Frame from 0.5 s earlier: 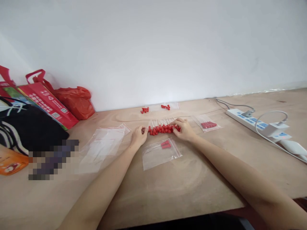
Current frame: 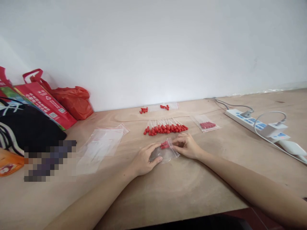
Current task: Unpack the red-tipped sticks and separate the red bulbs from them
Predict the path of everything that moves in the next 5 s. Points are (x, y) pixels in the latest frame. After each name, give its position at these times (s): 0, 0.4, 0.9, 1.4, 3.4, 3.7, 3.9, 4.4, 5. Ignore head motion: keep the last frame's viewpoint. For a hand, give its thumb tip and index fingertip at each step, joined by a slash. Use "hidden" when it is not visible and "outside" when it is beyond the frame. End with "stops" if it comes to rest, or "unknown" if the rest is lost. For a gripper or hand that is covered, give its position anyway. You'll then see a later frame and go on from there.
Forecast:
clear zip bag: (163, 153) (164, 153) (164, 154) (164, 154) (99, 144) (94, 153) stops
clear zip bag: (206, 123) (206, 123) (206, 123) (206, 123) (206, 123) (210, 110) (168, 138) (149, 157) (150, 157)
bunch of red-tipped sticks: (164, 146) (165, 148) (168, 151) (177, 149) hidden hidden hidden hidden hidden
bunch of red-tipped sticks: (207, 125) (207, 125) (207, 125) (207, 125) (207, 126) (211, 113) (176, 139) (156, 156) (158, 157)
left hand: (160, 157)/(163, 145) (161, 158)/(163, 145) (161, 159)/(161, 145) (160, 159)/(161, 144) (101, 139)/(91, 137) (109, 132)/(97, 125) (130, 132)/(124, 126) (167, 162)/(169, 147) (170, 177)/(169, 143)
right hand: (172, 147)/(171, 145) (168, 152)/(169, 145) (172, 157)/(173, 148) (179, 154)/(179, 149) (204, 126)/(211, 128) (211, 112)/(214, 113) (179, 135)/(181, 131) (167, 153)/(169, 142) (166, 153)/(166, 143)

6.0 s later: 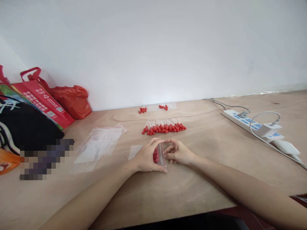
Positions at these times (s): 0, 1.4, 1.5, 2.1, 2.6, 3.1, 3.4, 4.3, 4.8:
clear zip bag: (148, 155) (148, 155) (148, 155) (148, 154) (149, 153) (150, 154) (149, 154) (149, 154) (151, 163)
left hand: (167, 174)/(167, 142) (167, 174)/(167, 143) (167, 174)/(167, 143) (167, 172)/(164, 144) (167, 164)/(167, 146) (163, 154)/(162, 157) (160, 150)/(161, 155) (163, 154)/(164, 158) (162, 155)/(163, 150)
right hand: (164, 157)/(163, 144) (165, 158)/(163, 144) (164, 158)/(163, 145) (163, 162)/(163, 150) (167, 156)/(167, 144) (166, 156)/(167, 149) (167, 158)/(165, 158) (167, 156)/(167, 160) (168, 157)/(170, 159)

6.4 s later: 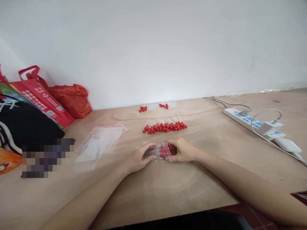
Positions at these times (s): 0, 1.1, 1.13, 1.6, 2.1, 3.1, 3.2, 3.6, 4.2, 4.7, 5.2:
bunch of red-tipped sticks: (164, 151) (180, 134) (183, 132) (167, 136) (138, 128) (142, 129) stops
left hand: (155, 156)/(157, 146) (154, 156)/(155, 145) (153, 156)/(155, 145) (164, 132)/(166, 137) (143, 124)/(139, 126) (146, 133)/(143, 127) (145, 133)/(143, 127) (142, 126)/(139, 126) (143, 124)/(142, 123) (143, 137)/(144, 136) (154, 157)/(158, 145)
right hand: (167, 160)/(167, 151) (184, 133)/(185, 129) (186, 131)/(187, 127) (171, 142)/(168, 139) (173, 141)/(169, 133) (172, 147)/(171, 149) (171, 148)/(170, 149) (170, 152)/(168, 149) (170, 152)/(168, 150) (168, 152)/(163, 147) (163, 155)/(163, 153)

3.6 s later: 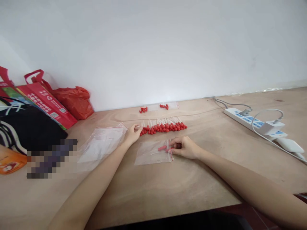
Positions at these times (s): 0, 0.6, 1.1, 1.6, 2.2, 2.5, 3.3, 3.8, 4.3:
small bunch of red-tipped sticks: (163, 149) (163, 148) (163, 148) (162, 151) (183, 136) (179, 128) (144, 125) hidden hidden
left hand: (142, 127)/(140, 126) (143, 125)/(143, 124) (144, 138)/(144, 136) (154, 157)/(158, 146) (154, 158)/(157, 147) (156, 151)/(158, 146) (150, 117)/(149, 118) (152, 127)/(152, 126) (155, 145)/(153, 142)
right hand: (169, 152)/(168, 149) (169, 152)/(168, 150) (168, 152)/(163, 148) (163, 156)/(163, 153) (186, 138)/(185, 134) (185, 128)/(187, 126) (169, 145)/(169, 142) (168, 148)/(165, 145) (172, 164)/(164, 154)

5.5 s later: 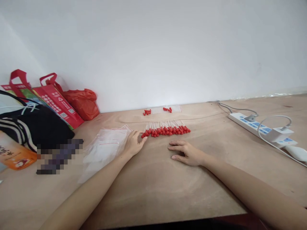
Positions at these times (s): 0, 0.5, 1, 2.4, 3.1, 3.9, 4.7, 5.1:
red bulb: (144, 135) (144, 134) (143, 129) (162, 145) (161, 146) (148, 141) (147, 144) hidden
thin clear stick: hidden hidden (151, 121) (166, 144) (165, 142) (167, 137) (167, 143) (168, 142)
left hand: (145, 137)/(144, 134) (149, 134)/(148, 132) (143, 133)/(142, 130) (163, 146)/(164, 146) (160, 146)/(160, 150) (149, 141)/(153, 140) (151, 144)/(151, 140) (160, 134)/(158, 130)
right hand: (173, 159)/(168, 149) (173, 158)/(168, 149) (173, 150)/(170, 138) (167, 145)/(167, 145) (168, 146)/(169, 148) (174, 142)/(168, 140) (167, 147)/(167, 144) (180, 135)/(179, 136)

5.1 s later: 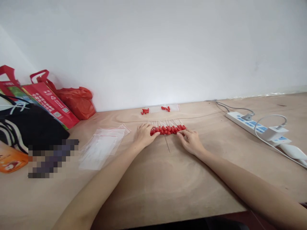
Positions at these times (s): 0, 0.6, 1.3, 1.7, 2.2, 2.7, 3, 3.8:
red bulb: hidden (147, 142) (158, 148) (160, 150) (159, 151) (137, 139) (140, 142) (142, 141)
thin clear stick: hidden (159, 139) (165, 147) (165, 150) (164, 151) (172, 140) (169, 142) (168, 140)
left hand: (159, 133)/(156, 129) (148, 142)/(150, 139) (161, 152)/(162, 143) (160, 151)/(161, 152) (159, 151)/(160, 153) (139, 139)/(139, 135) (144, 141)/(141, 141) (141, 138)/(140, 140)
right hand: (179, 134)/(177, 135) (173, 142)/(171, 130) (166, 149)/(163, 146) (167, 151)/(165, 150) (168, 152)/(167, 152) (177, 142)/(174, 142) (173, 144)/(171, 145) (168, 145)/(169, 142)

